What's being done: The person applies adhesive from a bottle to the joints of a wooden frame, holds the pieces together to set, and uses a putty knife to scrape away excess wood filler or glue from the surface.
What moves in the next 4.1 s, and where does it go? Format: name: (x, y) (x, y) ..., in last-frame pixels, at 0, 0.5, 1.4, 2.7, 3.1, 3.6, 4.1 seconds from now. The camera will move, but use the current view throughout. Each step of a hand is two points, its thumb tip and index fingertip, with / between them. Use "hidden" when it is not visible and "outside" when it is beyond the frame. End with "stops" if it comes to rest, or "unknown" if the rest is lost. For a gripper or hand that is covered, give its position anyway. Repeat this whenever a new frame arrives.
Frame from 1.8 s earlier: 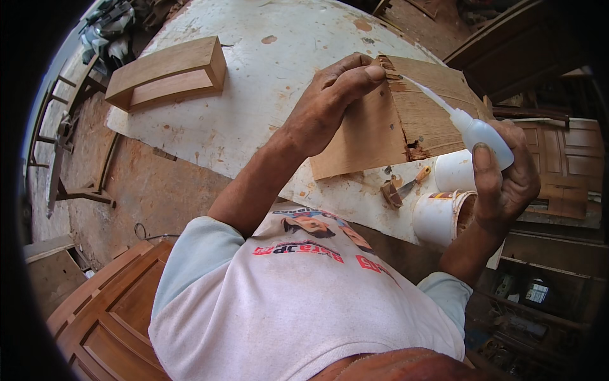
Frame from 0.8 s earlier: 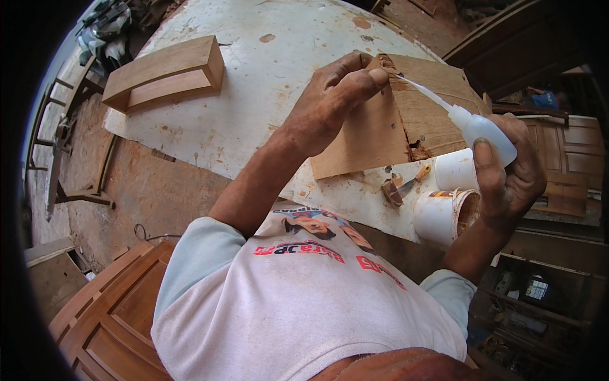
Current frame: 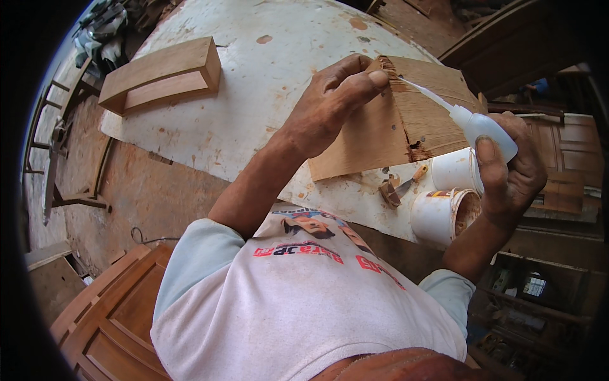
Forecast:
wooden box frame with chipped corners: (394, 120) (398, 121) (406, 113) (398, 121) (400, 121) (411, 124) (396, 126)
small plastic glue bottle with long nozzle: (483, 133) (488, 139) (472, 134) (488, 118) (490, 122) (538, 166) hidden
left hand: (379, 72)/(385, 78) (379, 73)/(388, 82) (360, 73)/(375, 74) (384, 77)/(392, 82) (379, 76)/(389, 84) (369, 76)/(384, 82) (326, 66)/(359, 54)
right hand: (483, 141)/(485, 121) (486, 148)/(488, 125) (472, 153)/(477, 130) (493, 125)/(484, 108) (494, 128)/(485, 113) (530, 179)/(532, 152) (394, 147)/(399, 145)

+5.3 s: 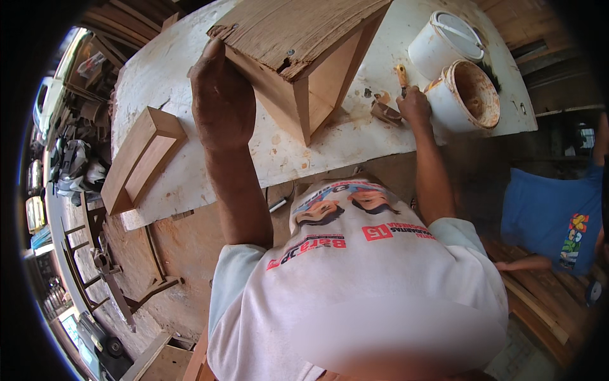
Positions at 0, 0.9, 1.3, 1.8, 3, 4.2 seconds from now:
wooden box frame with chipped corners: (303, 57) (285, 57) (276, 67) (271, 69) (271, 65) (280, 60)
putty knife with yellow handle: (403, 84) hidden (59, 76) (73, 60) (124, 26) outside
left hand: (198, 66)/(217, 32) (221, 44)/(254, 33) (214, 46)/(253, 31) (211, 48)/(252, 31) (209, 44)/(247, 38) (209, 49)/(240, 37)
right hand: (399, 96)/(411, 93) outside outside outside outside outside

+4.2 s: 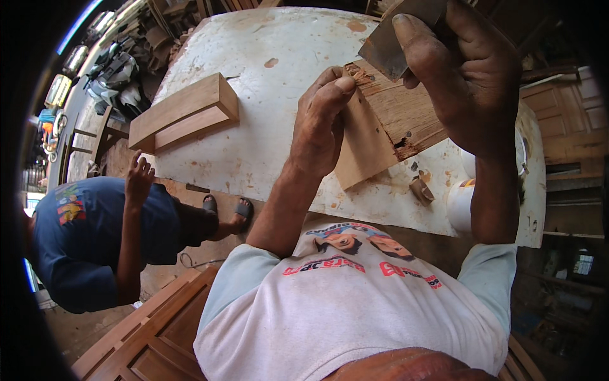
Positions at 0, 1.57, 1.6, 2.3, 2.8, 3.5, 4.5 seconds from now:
wooden box frame with chipped corners: (388, 124) (392, 131) (392, 130) (388, 130) (387, 137) (406, 120) (394, 137)
putty knife with yellow handle: (404, 33) (419, 43) (420, 43) (405, 33) (395, 48) (499, 75) (440, 169)
left hand: (341, 77)/(363, 79) (354, 88)/(355, 69) (353, 87)/(354, 68) (344, 77)/(334, 44) (335, 63)/(361, 47) (332, 75)/(362, 52) (347, 80)/(364, 54)
right hand: (405, 26)/(409, 41) (415, 38)/(416, 50) (414, 38)/(414, 51) (400, 48)/(413, 54) (397, 50)/(409, 55) (505, 65)/(497, 58) (421, 94)/(412, 73)

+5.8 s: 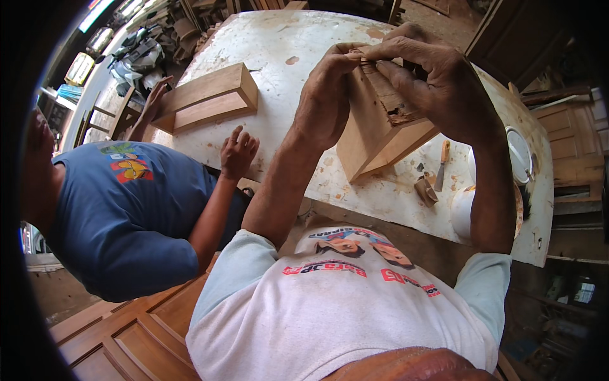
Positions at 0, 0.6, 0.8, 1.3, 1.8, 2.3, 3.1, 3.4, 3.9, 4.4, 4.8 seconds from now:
wooden box frame with chipped corners: (383, 122) (380, 117) (380, 119) (378, 118) (383, 120) (396, 118) (339, 112) (343, 113) (410, 101) (406, 102) (395, 111)
left hand: (347, 55)/(369, 48) (347, 55)/(366, 44) (350, 54)/(369, 44) (345, 53)/(365, 45) (350, 58)/(369, 48) (355, 60)/(367, 41) (273, 66)/(271, 47) (269, 72)/(273, 52) (343, 65)/(352, 47) (350, 70)/(363, 52) (356, 69)/(363, 51)
right hand: (385, 68)/(368, 54) (390, 74)/(374, 47) (391, 76)/(375, 54) (390, 69)/(371, 55) (396, 72)/(384, 61) (401, 76)/(389, 60) (489, 192)/(489, 193) (468, 206)/(468, 207) (484, 203)/(485, 203) (522, 139)/(520, 135) (392, 49)/(382, 36)

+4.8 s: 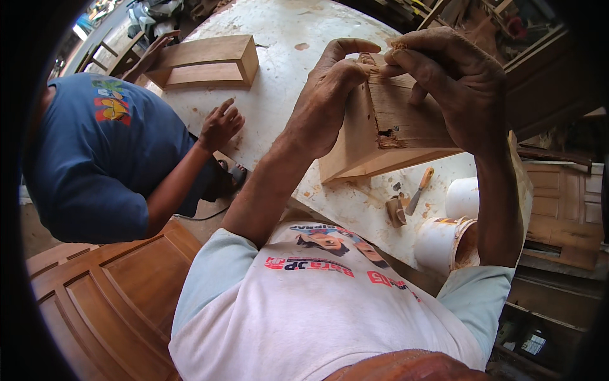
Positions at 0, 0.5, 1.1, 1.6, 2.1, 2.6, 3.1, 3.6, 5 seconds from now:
wooden box frame with chipped corners: (388, 122) (383, 121) (386, 126) (390, 126) (408, 128) (409, 129) (406, 127) (406, 131) (397, 129)
left hand: (361, 68)/(375, 54) (361, 66)/(375, 51) (357, 79)/(354, 54) (365, 80)/(366, 59) (362, 86)/(367, 62) (358, 88)/(368, 63) (355, 87)/(364, 61) (356, 87)/(362, 65) (351, 60)/(362, 46)
right hand: (406, 58)/(399, 43) (397, 55)/(390, 40) (392, 51)/(384, 39) (389, 41)/(387, 38) (393, 36)/(387, 36) (387, 49)/(381, 50) (380, 44)/(379, 45) (381, 49)/(380, 51) (383, 50)/(376, 44)

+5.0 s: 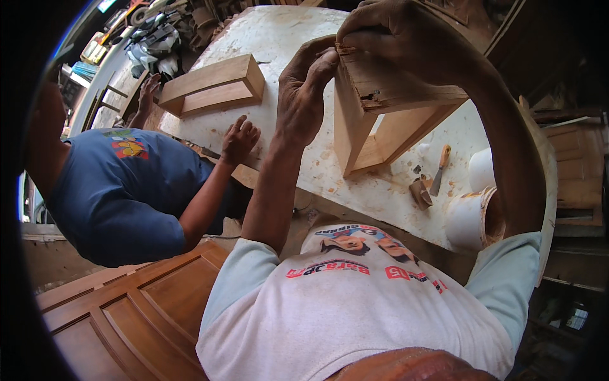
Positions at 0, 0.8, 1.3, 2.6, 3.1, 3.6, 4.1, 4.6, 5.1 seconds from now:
wooden box frame with chipped corners: (392, 107) (387, 106) (393, 96) (361, 108) (357, 103) (358, 101) (361, 101) (360, 102) (363, 97)
left hand: (332, 55)/(341, 40) (324, 48)/(345, 40) (324, 41)/(353, 35) (336, 50)/(361, 42) stops
right hand: (355, 38)/(349, 35) (353, 50)/(345, 42) (500, 107)/(496, 97) (360, 93)/(354, 44) (362, 100)/(356, 44) (356, 94)/(354, 40) (368, 88)/(360, 39) (367, 97)/(357, 44) (368, 99)/(364, 41)

